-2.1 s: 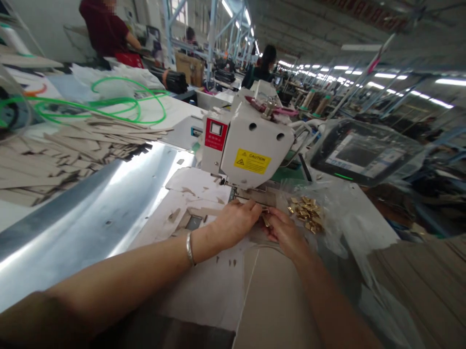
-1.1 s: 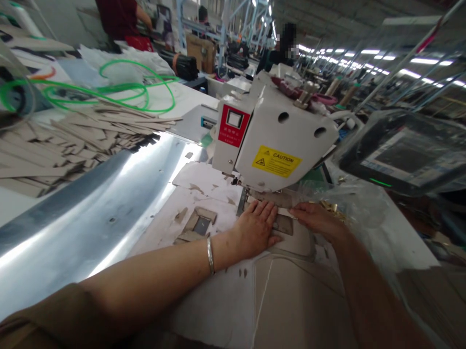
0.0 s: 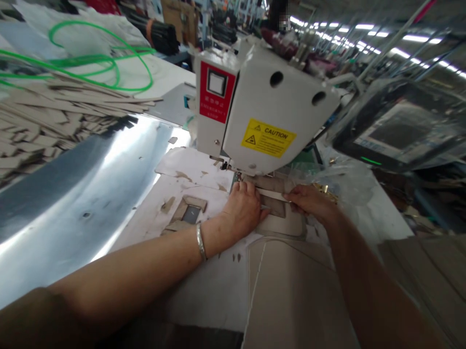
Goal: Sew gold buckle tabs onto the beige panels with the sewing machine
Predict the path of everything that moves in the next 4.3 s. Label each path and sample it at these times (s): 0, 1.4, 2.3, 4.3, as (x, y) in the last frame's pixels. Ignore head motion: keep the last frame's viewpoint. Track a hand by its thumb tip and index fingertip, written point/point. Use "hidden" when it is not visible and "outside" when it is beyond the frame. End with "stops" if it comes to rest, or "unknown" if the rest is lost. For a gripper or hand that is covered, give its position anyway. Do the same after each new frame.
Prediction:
beige panel: (274, 213) (274, 213) (274, 213) (238, 196)
narrow beige strip: (268, 194) (270, 194) (265, 194) (234, 180)
gold buckle: (288, 200) (290, 200) (284, 198) (256, 187)
left hand: (269, 211)/(252, 196) (269, 214)/(269, 196) (264, 215)/(258, 197) (229, 198)/(219, 186)
right hand: (279, 196)/(290, 200) (283, 194)/(289, 195) (282, 196)/(287, 200) (254, 185)/(256, 187)

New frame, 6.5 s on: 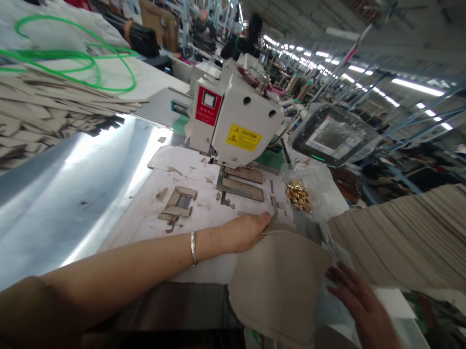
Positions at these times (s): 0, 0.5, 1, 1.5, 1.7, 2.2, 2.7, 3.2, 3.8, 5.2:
beige panel: (280, 283) (290, 225) (251, 199) (251, 199) (249, 197) (248, 196) (250, 196) (249, 196) (247, 197) (253, 194)
left hand: (264, 236)/(266, 229) (257, 265)/(259, 251) (242, 242)/(239, 216) (240, 234)/(234, 213) (240, 228)/(234, 214) (240, 228)/(238, 215) (239, 227)/(240, 214) (239, 227)/(237, 216) (237, 234)/(233, 221) unknown
right hand: (339, 285)/(338, 267) (314, 225)/(311, 226) (268, 191)/(266, 187) (266, 191)/(265, 190) (268, 195)/(273, 185) (271, 222)/(266, 211) (275, 219)/(270, 217) (279, 222)/(270, 218) (292, 199)/(290, 199) (282, 187)/(277, 187)

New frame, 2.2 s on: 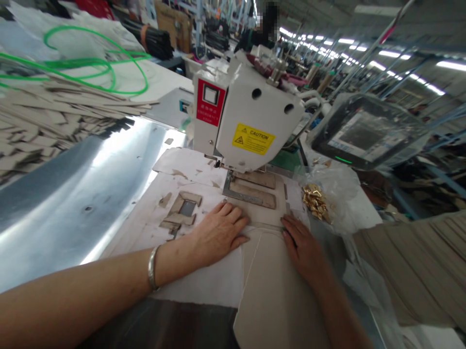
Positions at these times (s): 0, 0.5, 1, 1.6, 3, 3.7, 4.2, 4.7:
gold buckle: hidden hidden hidden hidden (292, 202) (278, 197) (272, 197) (275, 203)
left hand: (248, 240)/(246, 225) (247, 239)/(248, 223) (246, 239)/(245, 226) (244, 248)/(239, 232) unknown
right hand: (284, 233)/(278, 220) (288, 231)/(282, 228) (293, 235)/(282, 229) (308, 206)/(306, 207) (298, 194)/(292, 194) (278, 201)/(275, 197) (273, 207)/(267, 196) (274, 200)/(274, 204)

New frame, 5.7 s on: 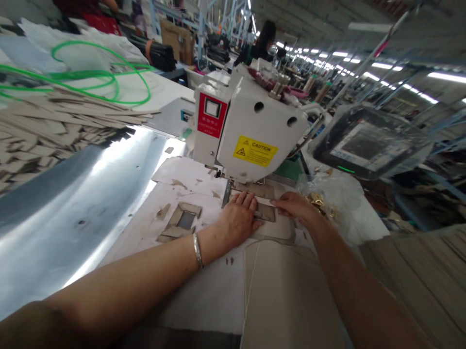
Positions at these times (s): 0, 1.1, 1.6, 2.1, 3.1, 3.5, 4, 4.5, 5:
beige panel: (265, 217) (265, 217) (265, 217) (265, 217) (265, 217) (253, 214) (226, 207) (234, 205) (256, 211)
narrow beige strip: (258, 200) (260, 200) (259, 200) (253, 198) (256, 201) (244, 196) (222, 189) (230, 188) (251, 194)
gold buckle: (276, 205) (279, 206) (277, 205) (277, 208) (275, 206) (264, 202) (243, 196) (250, 194) (271, 201)
left hand: (263, 222)/(256, 199) (260, 219)/(256, 200) (260, 219)/(256, 201) (272, 219)/(275, 208) (243, 211)/(243, 208) (231, 210)/(229, 204) (213, 206)/(204, 200) (222, 205)/(215, 196) (232, 211)/(234, 205)
right hand: (268, 202)/(278, 204) (274, 202)/(280, 200) (269, 203)/(278, 203) (272, 203)/(278, 205) (275, 204)/(278, 206) (263, 200)/(265, 203) (240, 195)/(242, 197) (248, 193)/(249, 195) (270, 199)/(271, 200)

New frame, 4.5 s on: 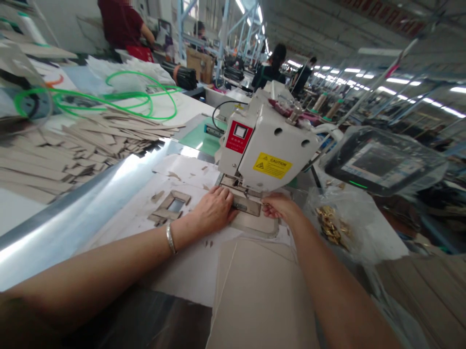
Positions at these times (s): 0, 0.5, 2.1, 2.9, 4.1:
beige panel: (250, 211) (270, 219) hidden hidden hidden
beige panel: (264, 299) (264, 299) (315, 345) (328, 254) (277, 223)
narrow beige strip: (245, 196) (264, 203) hidden hidden hidden
gold buckle: (263, 203) (283, 211) hidden hidden hidden
left hand: (238, 211)/(231, 203) (247, 218)/(248, 212) (297, 282)/(300, 279) (278, 300)/(274, 277) (268, 266)/(260, 241)
right hand: (261, 202)/(262, 204) (282, 209)/(283, 210) unknown

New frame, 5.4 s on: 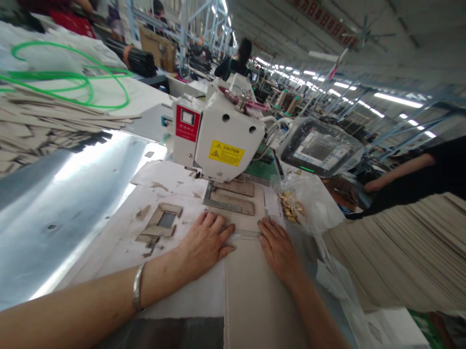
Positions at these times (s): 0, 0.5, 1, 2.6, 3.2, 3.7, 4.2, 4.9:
narrow beige strip: hidden hidden hidden hidden hidden (189, 199) (232, 198) (227, 203)
gold buckle: hidden hidden hidden hidden (288, 204) (261, 204) (249, 208) (244, 210)
left hand: (233, 247)/(235, 228) (233, 246)/(234, 228) (233, 247)/(234, 228) (149, 204)/(149, 200) unknown
right hand: (262, 236)/(257, 224) (260, 220)/(258, 220) (261, 220)/(259, 217) unknown

